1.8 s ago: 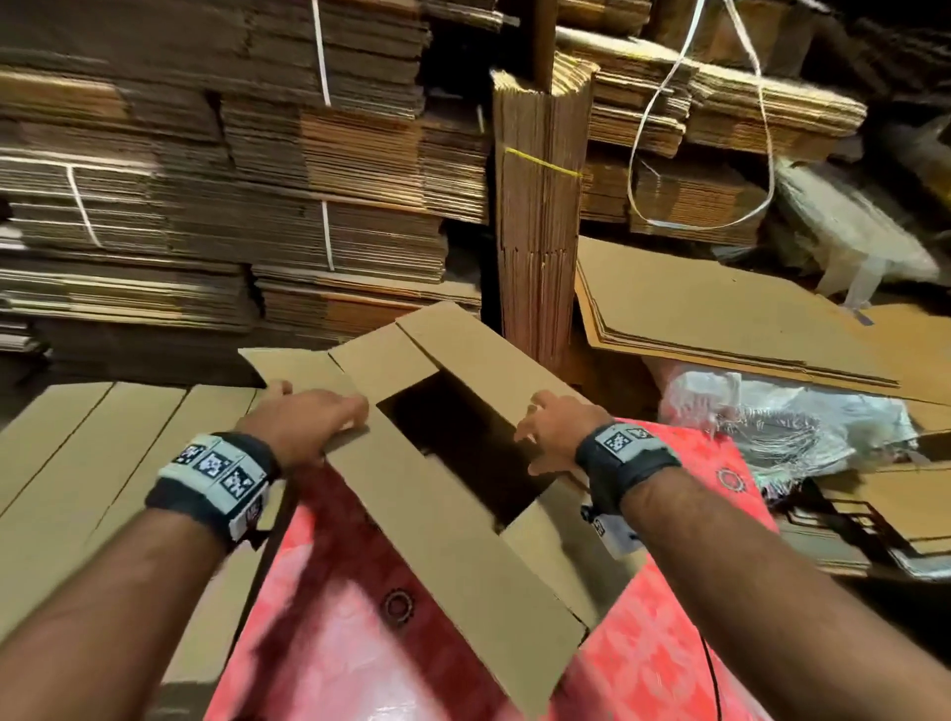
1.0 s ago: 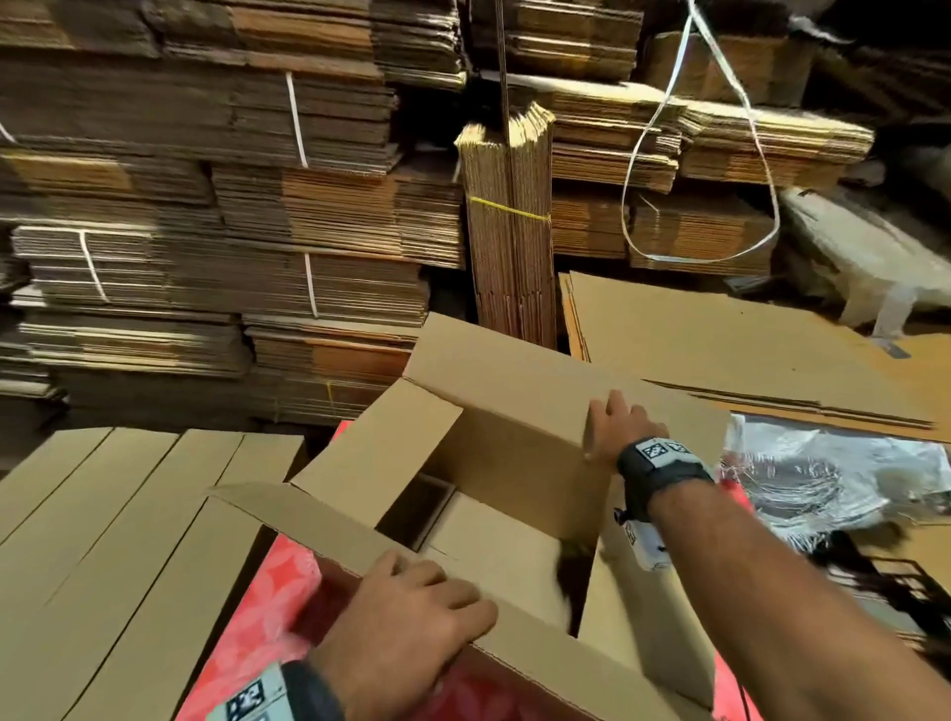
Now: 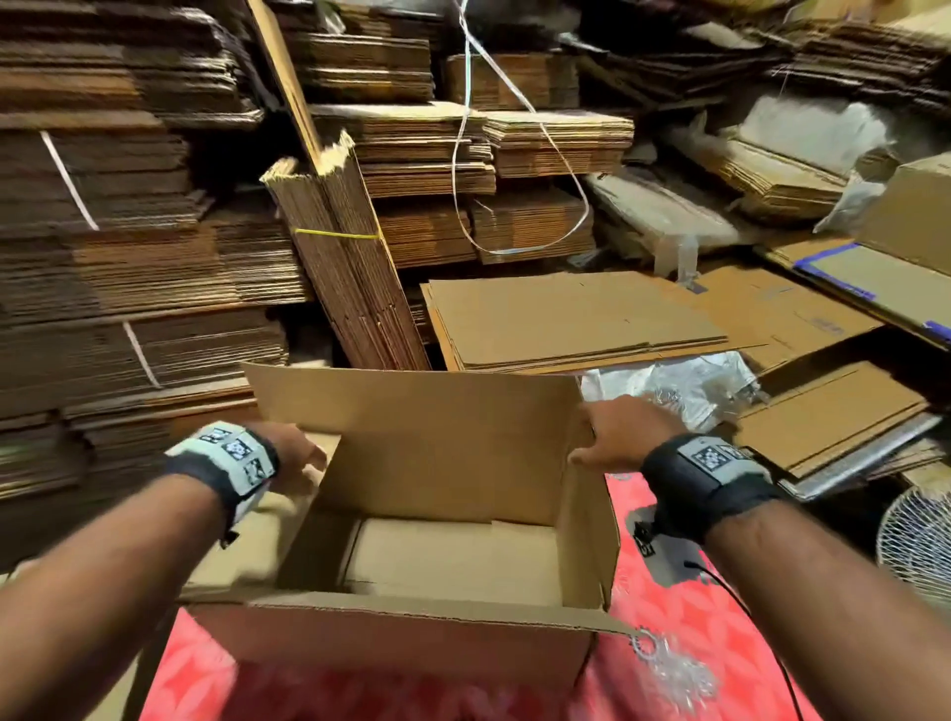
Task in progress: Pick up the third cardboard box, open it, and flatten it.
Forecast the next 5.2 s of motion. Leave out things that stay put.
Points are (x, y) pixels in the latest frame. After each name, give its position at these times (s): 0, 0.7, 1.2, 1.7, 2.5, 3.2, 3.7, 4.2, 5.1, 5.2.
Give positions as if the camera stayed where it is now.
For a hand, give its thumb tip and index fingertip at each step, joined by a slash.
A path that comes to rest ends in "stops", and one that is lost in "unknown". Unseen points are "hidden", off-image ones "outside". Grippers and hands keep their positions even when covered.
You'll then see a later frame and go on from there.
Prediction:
brown cardboard box: (431, 520) (395, 514) (368, 530) (373, 554) (415, 511) (429, 494) (427, 474) (384, 465) (367, 475) (363, 475)
left hand: (315, 489)/(326, 465) (151, 479)/(184, 452) (226, 590)/(198, 558) (179, 627)/(186, 557) (240, 570)/(231, 580) (295, 575)/(245, 539) (290, 528)/(243, 502) (229, 429)/(185, 426) (349, 599)/(341, 548) (344, 584)/(338, 549)
right hand: (570, 455)/(586, 428) (569, 410)/(592, 416) (441, 524)/(469, 464) (511, 620)/(525, 500) (549, 523)/(607, 491) (550, 537)/(579, 468) (540, 479)/(573, 439) (501, 512)/(517, 379) (499, 557)/(511, 505) (498, 546)/(510, 505)

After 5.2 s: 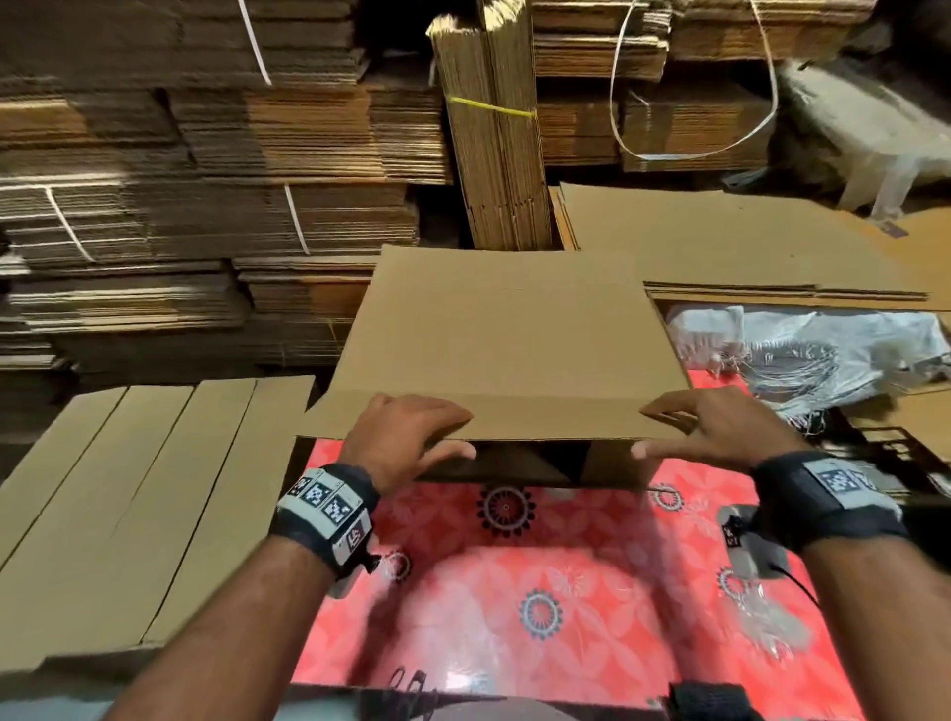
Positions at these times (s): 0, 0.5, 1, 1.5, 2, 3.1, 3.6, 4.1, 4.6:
brown cardboard box: (502, 357) (520, 344) (514, 350) (510, 354) (525, 379) (562, 395) (482, 417) (471, 439) (455, 463)
left hand: (478, 448)/(467, 420) (469, 362)/(471, 295) (500, 396)/(484, 341) (488, 395)/(492, 336) (464, 399)/(484, 344) (395, 498)/(391, 441) (301, 562)/(266, 561) (389, 512)/(377, 449) (409, 629)/(416, 557)
right hand: (636, 450)/(639, 419) (602, 316)/(625, 284) (620, 430)/(648, 376) (613, 410)/(687, 369) (747, 489)/(721, 433) (559, 371)/(557, 335) (513, 413)/(526, 359) (502, 469)/(510, 470) (497, 593)/(520, 547)

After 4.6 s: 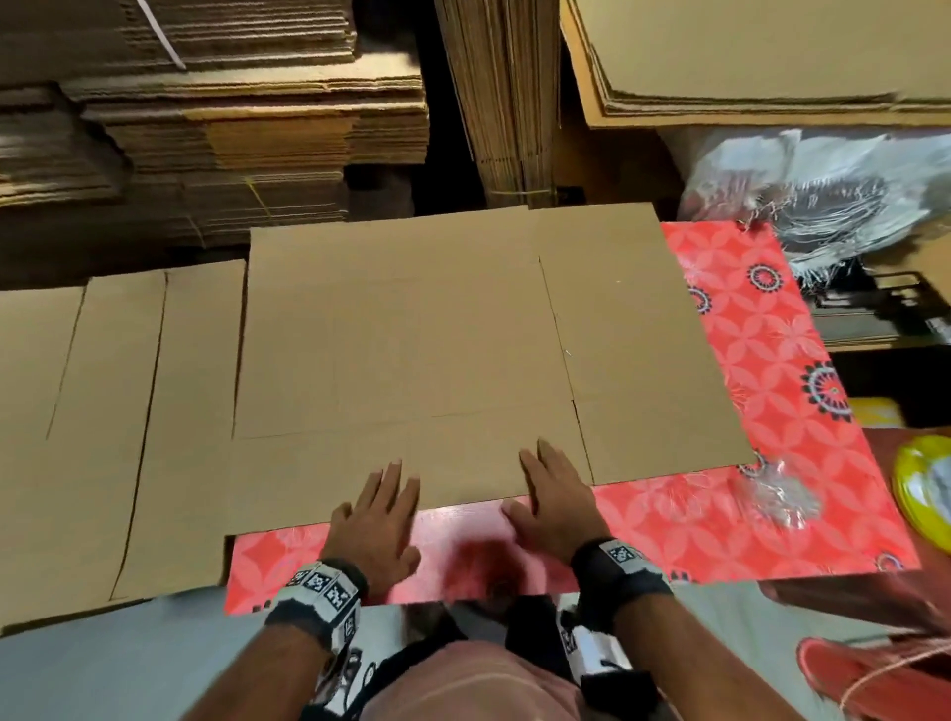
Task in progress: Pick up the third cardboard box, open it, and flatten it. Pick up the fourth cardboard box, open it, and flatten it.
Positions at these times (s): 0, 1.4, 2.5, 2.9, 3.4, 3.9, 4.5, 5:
brown cardboard box: (446, 364) (376, 390) outside outside outside outside outside outside
left hand: (418, 549)/(414, 473) (239, 508)/(307, 503) (614, 181)/(658, 218) outside outside (787, 65)/(778, 81) (777, 21)/(718, 10) (717, 85)/(685, 88)
right hand: (509, 502)/(529, 449) (609, 440)/(599, 445) outside outside outside outside outside/(937, 57) (936, 62)/(931, 96)

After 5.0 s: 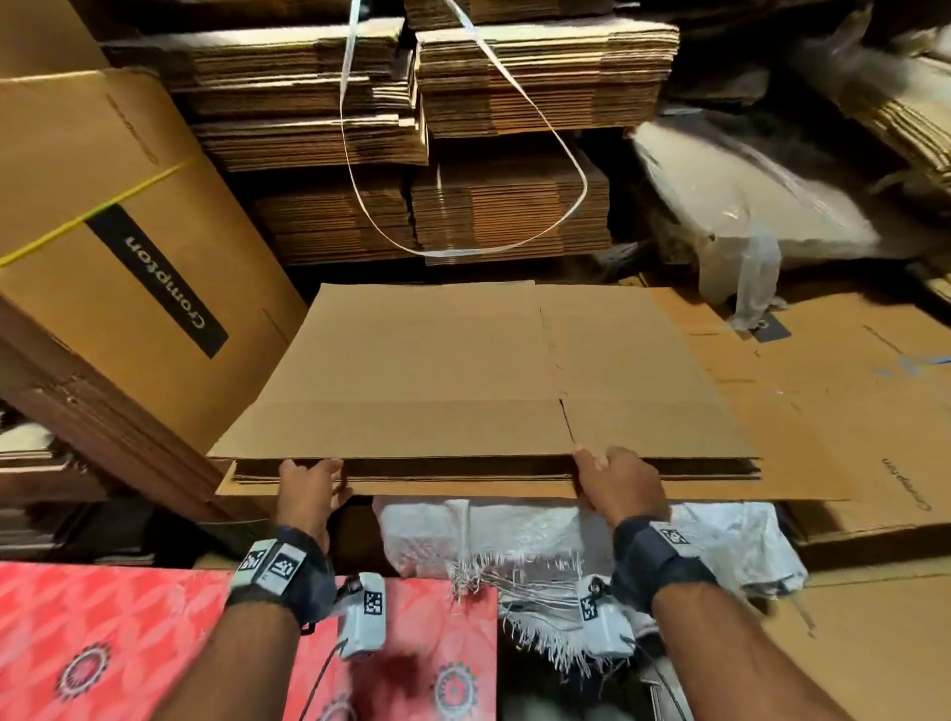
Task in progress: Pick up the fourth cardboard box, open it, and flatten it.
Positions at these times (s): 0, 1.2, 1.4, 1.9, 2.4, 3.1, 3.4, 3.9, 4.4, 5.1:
brown cardboard box: (487, 375) (355, 414) stops
left hand: (336, 463)/(314, 461) outside unknown
right hand: (585, 446)/(596, 479) outside unknown

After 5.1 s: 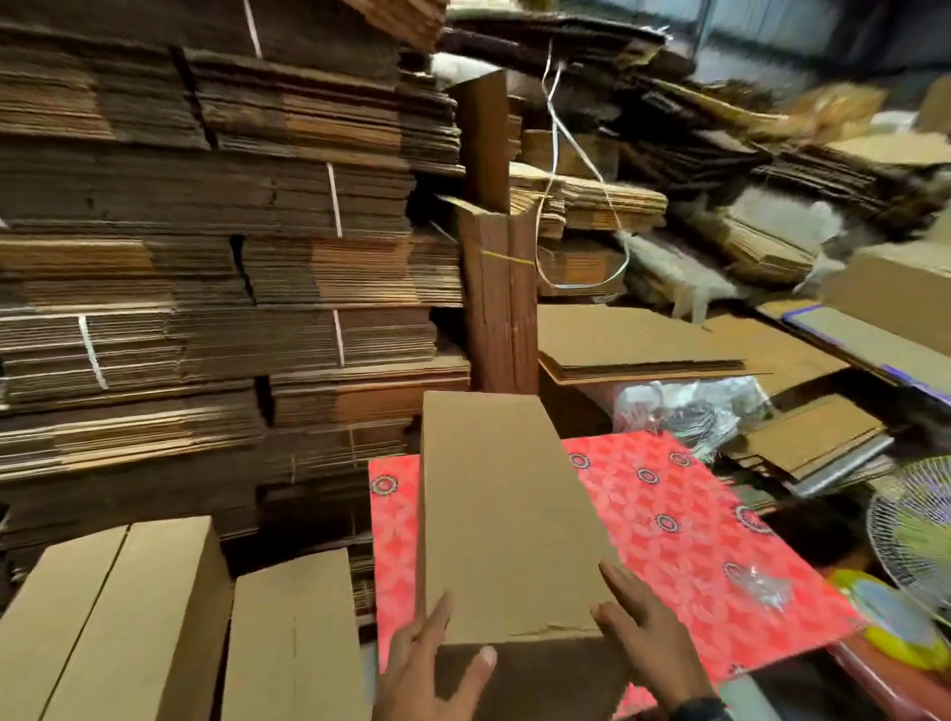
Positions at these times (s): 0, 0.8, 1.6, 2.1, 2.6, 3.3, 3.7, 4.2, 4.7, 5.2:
brown cardboard box: (508, 535) (659, 500) (644, 492) (640, 490) (644, 490) (623, 491) (597, 490) (595, 481) stops
left hand: (486, 678)/(434, 571) (724, 598)/(680, 548) (711, 587)/(663, 548) (635, 605)/(648, 616) (668, 582)/(647, 564) (611, 643)/(620, 642) (604, 657)/(591, 681) (663, 572)/(627, 535) (654, 564)/(621, 531) (653, 564)/(609, 520)
right hand: (592, 609)/(595, 560) (775, 561)/(767, 524) (770, 560)/(779, 518) (708, 617)/(669, 555) (760, 564)/(791, 519) (759, 600)/(727, 515) (725, 638)/(686, 561) (700, 614)/(662, 538) (674, 559)/(636, 538) (663, 559)/(651, 557)

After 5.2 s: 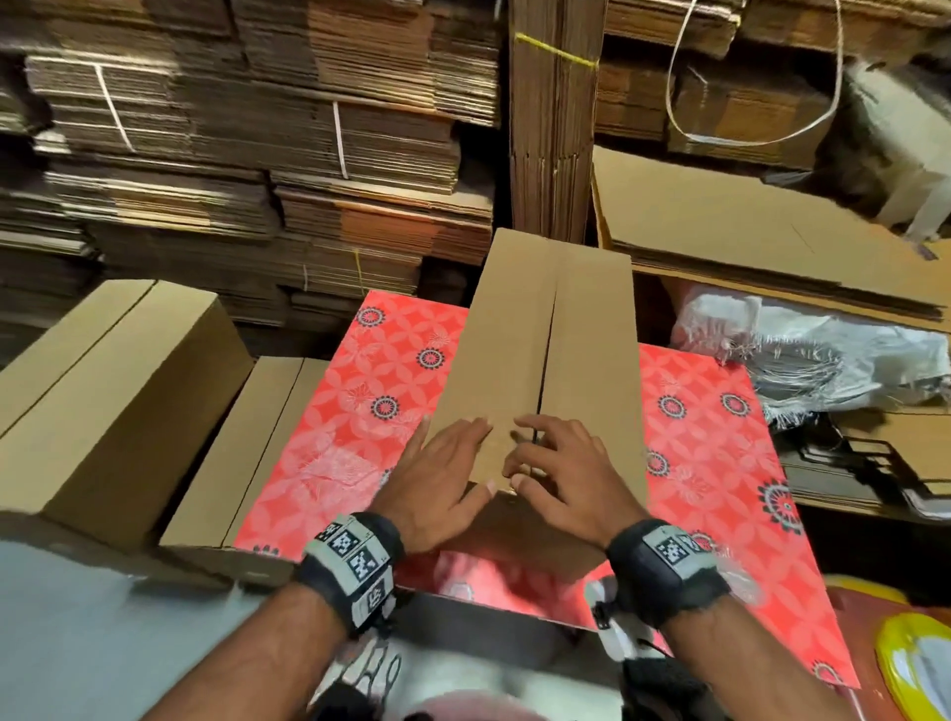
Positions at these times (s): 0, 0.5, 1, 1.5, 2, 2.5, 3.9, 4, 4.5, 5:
brown cardboard box: (547, 379) (562, 395) (564, 400) (566, 389) (568, 397) (561, 389) (459, 402) (450, 400) (440, 392) (439, 393)
strip of clear tape: (547, 357) (547, 357) (537, 412) (524, 432) (537, 434) (542, 426) (483, 389) (483, 384) (468, 380) (507, 379)
left hand: (492, 482)/(486, 418) (501, 487)/(480, 408) (496, 484)/(477, 409) (501, 482)/(475, 411) (499, 487)/(473, 414) (615, 545)/(589, 509) (341, 510)/(347, 414) (379, 499)/(364, 401) (436, 481)/(397, 402) (392, 471)/(377, 389)
right hand: (521, 484)/(511, 476) (525, 497)/(514, 489) (523, 529)/(529, 481) (565, 454)/(556, 439) (574, 466)/(582, 477) (589, 439)/(580, 438) (489, 380)/(498, 383) (486, 375)/(492, 385) (428, 379)/(474, 356) (584, 366)/(588, 369)

